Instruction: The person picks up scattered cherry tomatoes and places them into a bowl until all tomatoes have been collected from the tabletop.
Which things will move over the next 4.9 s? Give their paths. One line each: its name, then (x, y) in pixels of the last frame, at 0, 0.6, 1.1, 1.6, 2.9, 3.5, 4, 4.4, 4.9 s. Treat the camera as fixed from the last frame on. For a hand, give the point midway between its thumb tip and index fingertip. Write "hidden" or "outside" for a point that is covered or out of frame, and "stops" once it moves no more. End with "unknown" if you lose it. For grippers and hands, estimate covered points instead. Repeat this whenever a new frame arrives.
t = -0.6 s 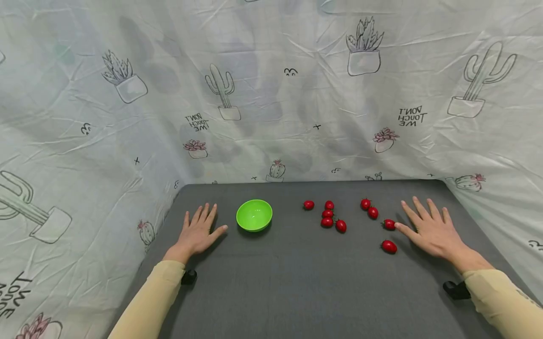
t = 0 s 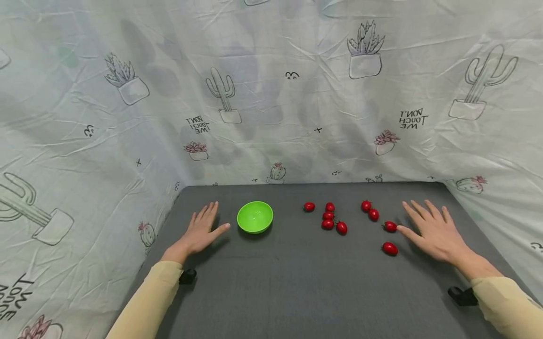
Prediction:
green bowl: (255, 218) (255, 218) (255, 218) (255, 217) (270, 226) (277, 227) stops
red cherry tomato: (389, 249) (389, 249) (389, 249) (389, 249) (390, 247) (371, 225) (320, 211) (297, 209) (284, 215)
left hand: (218, 215) (234, 217) (241, 216) (245, 217) (262, 226) (269, 228) stops
right hand: (402, 216) (391, 231) (388, 246) (387, 249) (388, 250) (370, 228) (318, 213) (295, 209) (281, 216)

